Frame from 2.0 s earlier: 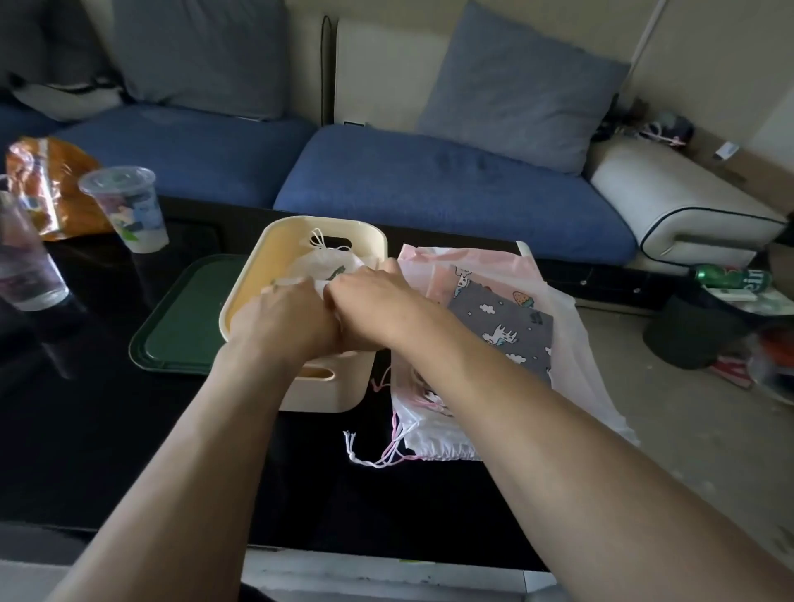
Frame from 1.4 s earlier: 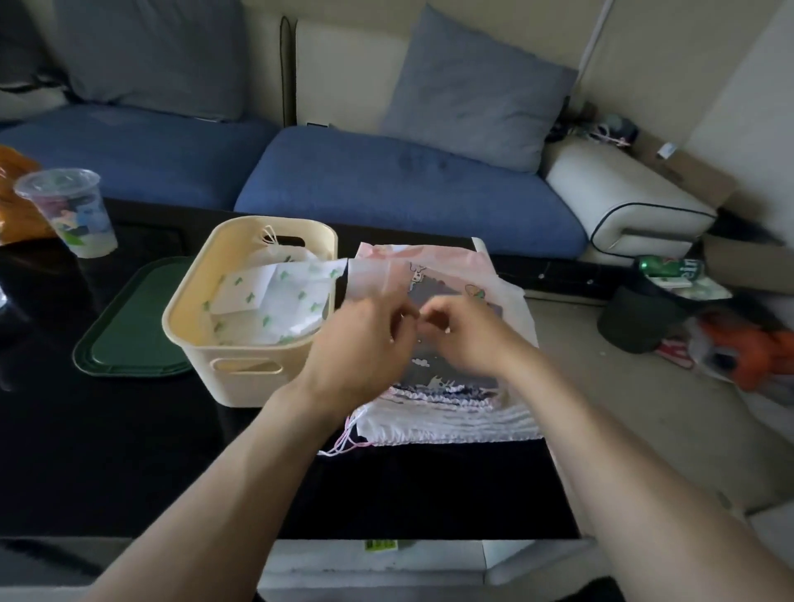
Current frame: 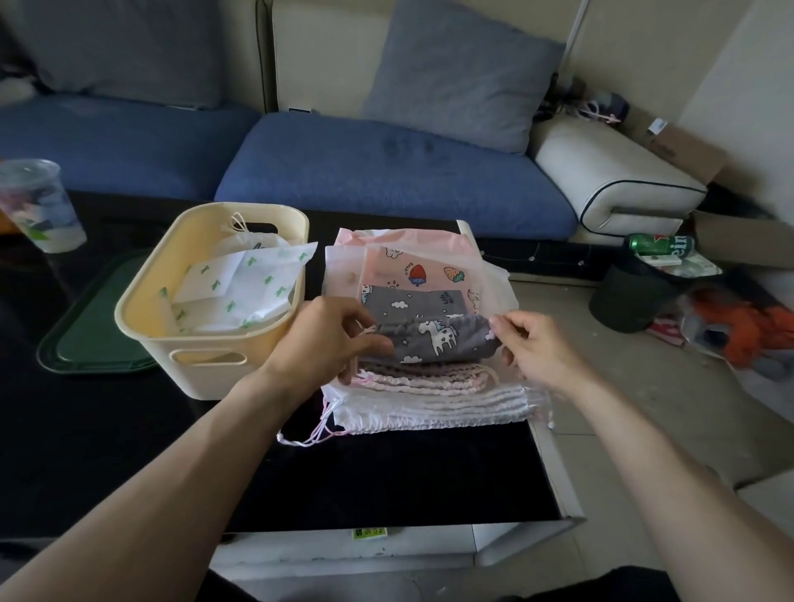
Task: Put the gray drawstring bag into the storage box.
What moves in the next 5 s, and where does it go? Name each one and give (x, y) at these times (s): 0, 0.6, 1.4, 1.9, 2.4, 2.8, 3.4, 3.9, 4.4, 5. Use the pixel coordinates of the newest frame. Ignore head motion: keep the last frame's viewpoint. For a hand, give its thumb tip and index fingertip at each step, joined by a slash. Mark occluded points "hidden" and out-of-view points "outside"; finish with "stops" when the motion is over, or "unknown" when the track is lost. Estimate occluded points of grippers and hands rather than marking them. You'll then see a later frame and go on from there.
gray unicorn-print drawstring bag: (422, 326) (436, 325) (445, 334) (447, 344) (457, 351) (452, 365) (445, 356) (459, 384) (464, 351) (455, 321)
left hand: (397, 343)/(378, 329) (384, 297)/(355, 341) (368, 272)/(362, 307) (388, 300)/(366, 323) (420, 305)/(407, 337) (445, 291)/(470, 289) (385, 306)/(389, 325) (454, 333)/(457, 325) (472, 360)/(453, 320) (466, 369)/(479, 368)
right hand: (490, 315)/(490, 343) (539, 284)/(559, 314) (570, 267)/(580, 292) (527, 296)/(559, 323) (480, 312)/(500, 351) (412, 365)/(413, 364) (462, 315)/(453, 343) (446, 322)/(447, 351) (449, 312)/(440, 336) (457, 322)/(456, 354)

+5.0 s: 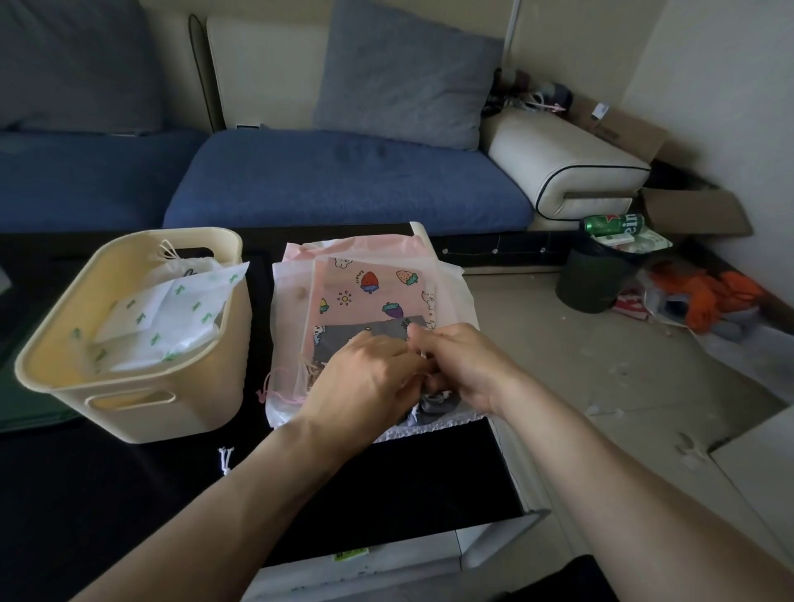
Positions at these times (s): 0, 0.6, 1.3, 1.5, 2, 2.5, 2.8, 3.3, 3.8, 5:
gray unicorn-print drawstring bag: (378, 331) (388, 384) (384, 382) (391, 383) (395, 369) (393, 368) (387, 371) (379, 374) (386, 372) (394, 392)
left hand: (412, 376)/(424, 373) (392, 364)/(382, 376) (376, 349)/(379, 368) (379, 348)/(374, 362) (386, 358)/(380, 378) (374, 364)/(367, 382) (375, 363)/(367, 377) (354, 334)/(356, 370) (371, 342)/(380, 358) (388, 370)/(387, 389)
right hand: (403, 328)/(401, 362) (374, 320)/(378, 315) (382, 356)/(389, 361) (399, 343)/(408, 374) (458, 292)/(464, 309) (445, 318)/(448, 298) (392, 378)/(396, 370) (400, 375)/(411, 376) (386, 366)/(426, 382) (393, 386)/(398, 375)

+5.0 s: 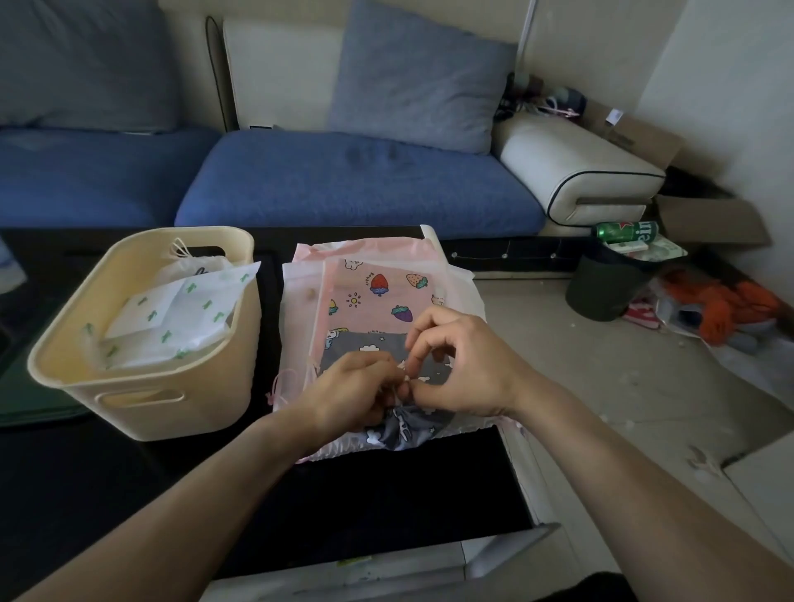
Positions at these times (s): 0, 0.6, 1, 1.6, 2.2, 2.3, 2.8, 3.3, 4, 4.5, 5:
gray unicorn-print drawstring bag: (403, 397) (426, 412) (413, 398) (400, 413) (395, 399) (393, 401) (392, 392) (385, 387) (389, 373) (397, 378) (393, 369)
left hand: (396, 374)/(396, 393) (396, 374)/(404, 369) (392, 356)/(398, 369) (406, 371)/(394, 376) (399, 353)/(384, 359) (400, 352)/(386, 363) (383, 343)/(384, 358) (375, 339)/(366, 367) (366, 338)/(364, 357) (404, 343)/(382, 379) (359, 320)/(325, 311)
right hand: (401, 391)/(407, 380) (411, 373)/(417, 372) (404, 366)/(407, 359) (400, 389)/(410, 386) (393, 371)/(399, 372) (397, 373)/(401, 374) (383, 375)/(386, 359) (395, 398)/(414, 413) (396, 413)/(430, 422) (418, 356)/(432, 385) (416, 361)/(420, 330)

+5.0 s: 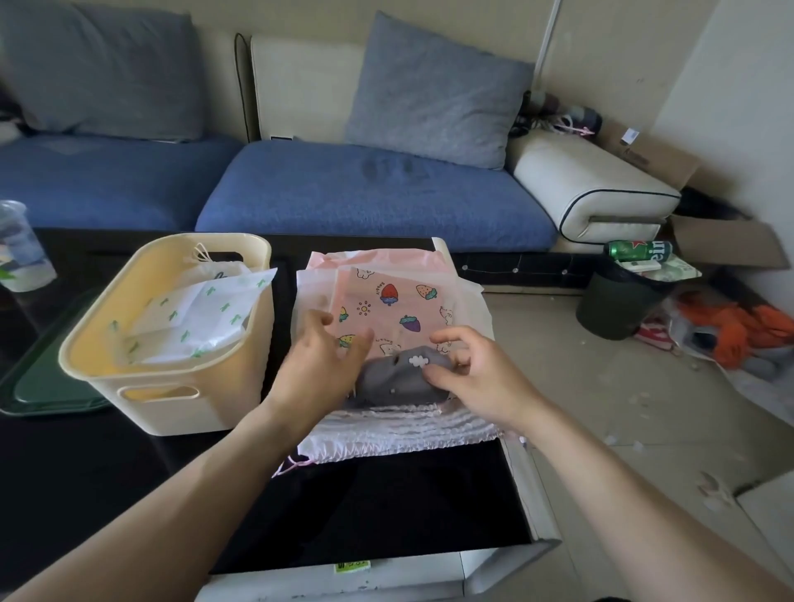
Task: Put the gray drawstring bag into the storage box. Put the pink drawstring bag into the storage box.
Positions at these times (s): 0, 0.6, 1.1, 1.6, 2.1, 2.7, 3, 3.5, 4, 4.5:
gray unicorn-print drawstring bag: (399, 377) (408, 359) (392, 319) (256, 248) (193, 252) (182, 275) (180, 281) (214, 283) (190, 286) (190, 286)
left hand: (368, 328)/(336, 318) (386, 347)/(392, 345) (384, 323)/(371, 316) (196, 229)/(186, 217) (137, 252)/(110, 213) (193, 290)/(207, 281) (185, 296)/(189, 285) (195, 283)/(195, 259) (288, 245)/(308, 239) (352, 395)/(370, 381)
right hand: (422, 371)/(427, 340) (403, 382)/(416, 312) (373, 367)/(377, 372) (305, 252)/(312, 242) (198, 280)/(203, 227) (223, 309)/(235, 294) (207, 310)/(217, 302) (209, 362)/(195, 299) (345, 320)/(346, 327) (422, 401)/(422, 389)

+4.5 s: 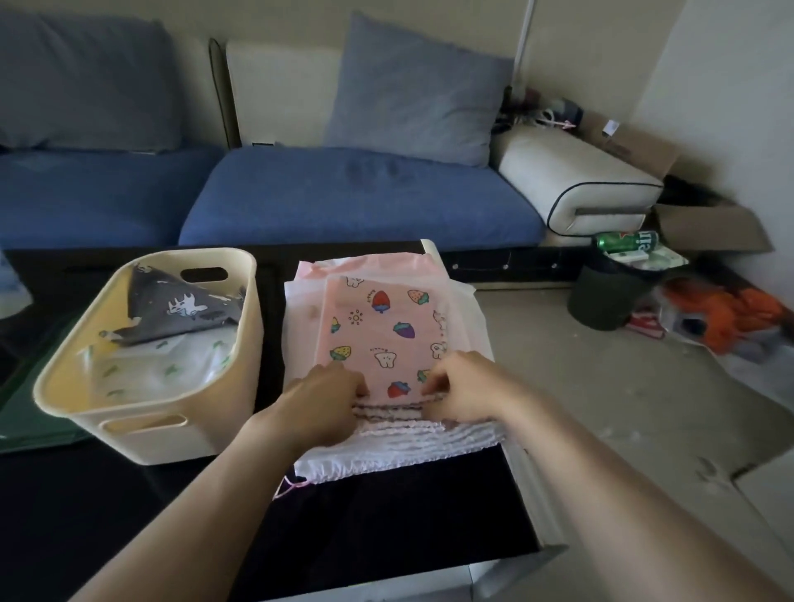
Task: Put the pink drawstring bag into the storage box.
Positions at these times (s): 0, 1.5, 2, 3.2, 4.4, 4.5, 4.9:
pink strawberry-print drawstring bag: (386, 341) (389, 361) (391, 355) (396, 363) (388, 404) (392, 405) (395, 387)
left hand: (349, 409)/(366, 392) (339, 333)/(322, 380) (323, 335)/(300, 378) (363, 340)/(362, 374) (411, 336)/(423, 333) (412, 344)/(422, 340) (386, 367)/(396, 367)
right hand: (420, 411)/(419, 398) (463, 378)/(462, 380) (500, 352)/(520, 372) (473, 343)/(500, 362) (393, 359)/(386, 382) (399, 356)/(387, 372) (408, 352)/(397, 369)

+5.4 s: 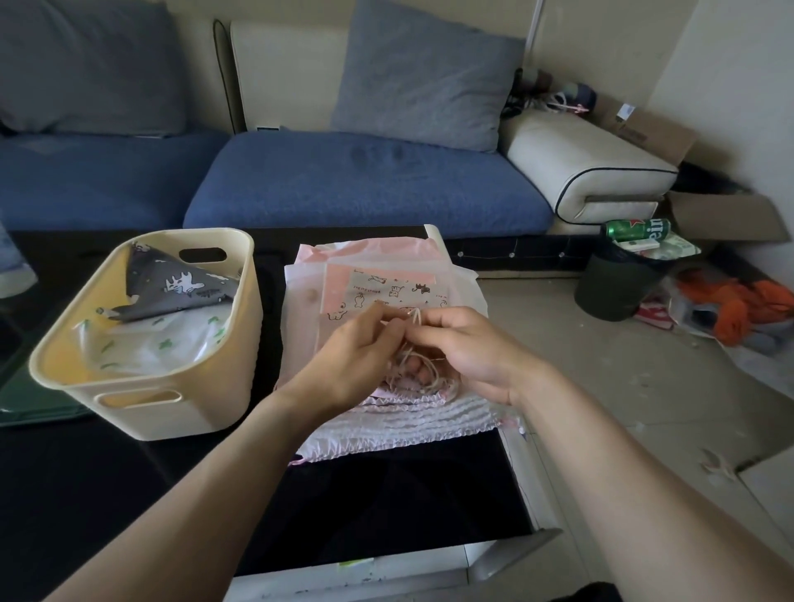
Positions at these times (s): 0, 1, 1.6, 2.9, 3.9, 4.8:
pink strawberry-print drawstring bag: (407, 372) (408, 360) (399, 371) (400, 352) stops
left hand: (398, 318)/(410, 322) (412, 349)/(413, 357) (398, 340)/(414, 356) (382, 346)/(378, 358) (382, 341)/(371, 364) (368, 326)/(359, 365)
right hand: (404, 328)/(394, 336) (414, 324)/(407, 321) (394, 362)/(400, 342) (480, 286)/(485, 304) (412, 381)/(422, 355) (431, 357)/(438, 358)

